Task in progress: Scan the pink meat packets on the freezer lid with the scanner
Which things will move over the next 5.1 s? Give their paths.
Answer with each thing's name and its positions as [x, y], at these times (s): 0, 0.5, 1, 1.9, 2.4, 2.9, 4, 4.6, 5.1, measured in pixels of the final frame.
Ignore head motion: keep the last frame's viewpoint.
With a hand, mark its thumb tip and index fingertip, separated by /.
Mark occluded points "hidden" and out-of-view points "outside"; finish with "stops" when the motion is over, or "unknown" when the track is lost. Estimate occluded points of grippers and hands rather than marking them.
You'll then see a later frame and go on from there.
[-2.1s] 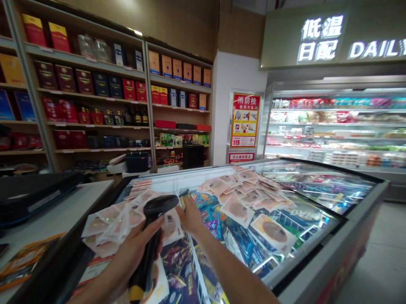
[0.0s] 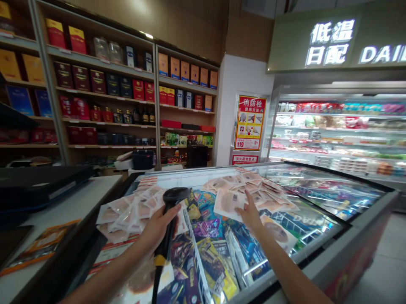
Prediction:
black and yellow barcode scanner: [169, 221] [137, 227] [163, 224] [200, 223] [204, 219] [200, 220] [209, 234] [214, 234] [218, 229]
pink meat packet: [230, 203] [192, 218] stops
pink meat packet: [277, 233] [277, 233] [277, 233] [270, 226] [243, 205] [240, 199] stops
left hand: [181, 205]/[178, 217] [151, 212]/[147, 226] [177, 208]/[172, 221] [213, 210]/[208, 222] [216, 208]/[212, 219] [212, 209]/[208, 220] [219, 226]/[215, 237] [224, 223]/[221, 239] [228, 218]/[224, 233]
right hand: [238, 208]/[246, 191] [202, 220]/[203, 208] [206, 222]/[211, 209] [273, 239]/[274, 226] [251, 206]/[254, 188] [247, 202]/[245, 199] [248, 204]/[250, 195] [248, 204]/[249, 194] unknown

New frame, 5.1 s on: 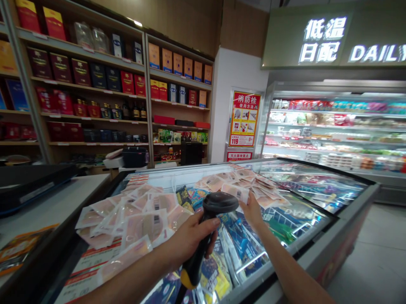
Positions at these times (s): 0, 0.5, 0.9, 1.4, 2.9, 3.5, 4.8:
black and yellow barcode scanner: [208, 230] [200, 225] [157, 230] [131, 235] [253, 202] [252, 208] [273, 202]
pink meat packet: [236, 195] [237, 196] [212, 206] [170, 231] [186, 209] stops
pink meat packet: hidden hidden [212, 182] [212, 182] [215, 183] [219, 191] [148, 198]
left hand: [219, 219]/[215, 234] [212, 214]/[209, 227] [172, 213]/[169, 225] [147, 216]/[146, 229] [214, 185]/[212, 186] [214, 193]/[213, 194] [137, 197]/[137, 191]

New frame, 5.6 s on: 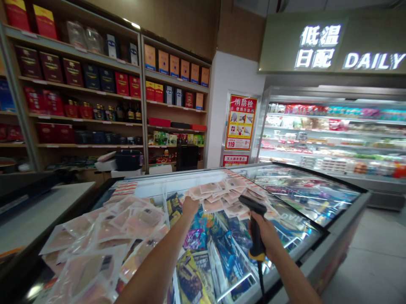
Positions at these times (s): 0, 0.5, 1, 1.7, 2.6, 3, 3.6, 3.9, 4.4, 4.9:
black and yellow barcode scanner: [255, 225] [245, 227] [236, 231] [236, 233] [228, 229] [230, 227] [225, 226] [236, 225] [251, 225] [252, 226]
pink meat packet: [193, 194] [191, 199] [196, 195] [194, 195] [187, 192] [161, 197] [139, 213] [156, 220] stops
right hand: [252, 212]/[251, 222] [242, 213]/[240, 225] [232, 215]/[229, 225] [233, 217]/[230, 229] [224, 213]/[222, 225] [226, 211]/[225, 222] [221, 212]/[220, 219] [232, 212]/[231, 220] [246, 212]/[245, 218] [248, 211]/[246, 221]

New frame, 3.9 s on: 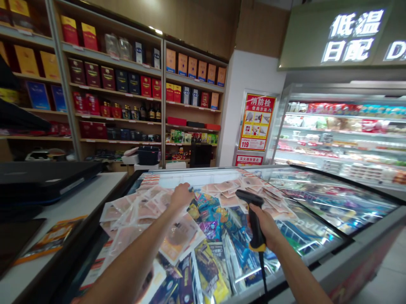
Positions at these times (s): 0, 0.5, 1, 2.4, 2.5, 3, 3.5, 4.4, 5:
black and yellow barcode scanner: [254, 218] [268, 220] [269, 220] [257, 218] [258, 218] [256, 218] [259, 218] [270, 218] [271, 221]
pink meat packet: [230, 200] [230, 200] hidden [220, 198] [217, 201] [198, 224] [191, 230] stops
left hand: [191, 193]/[190, 187] [224, 192]/[223, 192] unknown
right hand: [250, 205]/[249, 213] [264, 207]/[262, 213] [266, 206]/[264, 215] [254, 203]/[251, 213] [255, 203]/[252, 212] [253, 204]/[250, 212] [256, 204]/[253, 211] [268, 204]/[265, 212] [267, 206]/[265, 215]

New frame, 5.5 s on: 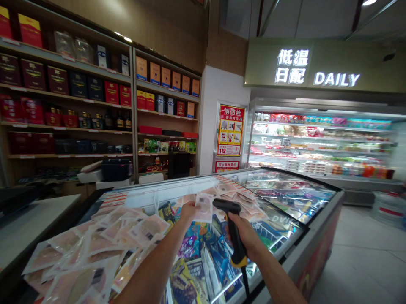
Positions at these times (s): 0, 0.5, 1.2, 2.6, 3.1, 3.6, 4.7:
black and yellow barcode scanner: [233, 229] [232, 226] [236, 229] [231, 221] [231, 223] [225, 222] [233, 219]
pink meat packet: [203, 207] [200, 210] [182, 253] [178, 249] stops
left hand: [201, 206]/[200, 206] [198, 206]/[198, 206] [180, 248]/[181, 241] [193, 207]/[190, 202] [186, 204]/[184, 203] [186, 200]/[184, 201] unknown
right hand: [230, 212]/[228, 224] [229, 211]/[227, 221] [231, 216]/[231, 223] [228, 208]/[226, 216] [227, 209]/[225, 217] [222, 208]/[220, 218] [229, 206]/[229, 215]

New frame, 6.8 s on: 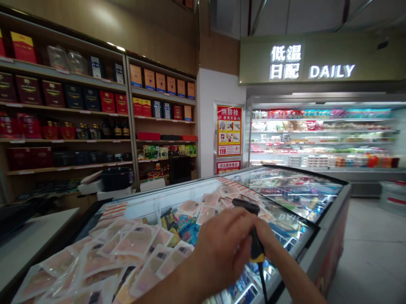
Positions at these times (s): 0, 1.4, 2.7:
black and yellow barcode scanner: [252, 227] [237, 236] [233, 233]
pink meat packet: [207, 215] [191, 203] [132, 252]
left hand: [216, 220]/[213, 213] [186, 195]/[184, 196] [141, 227]/[140, 225]
right hand: [247, 212]/[247, 220] [231, 219]/[231, 232] [227, 219]/[228, 233]

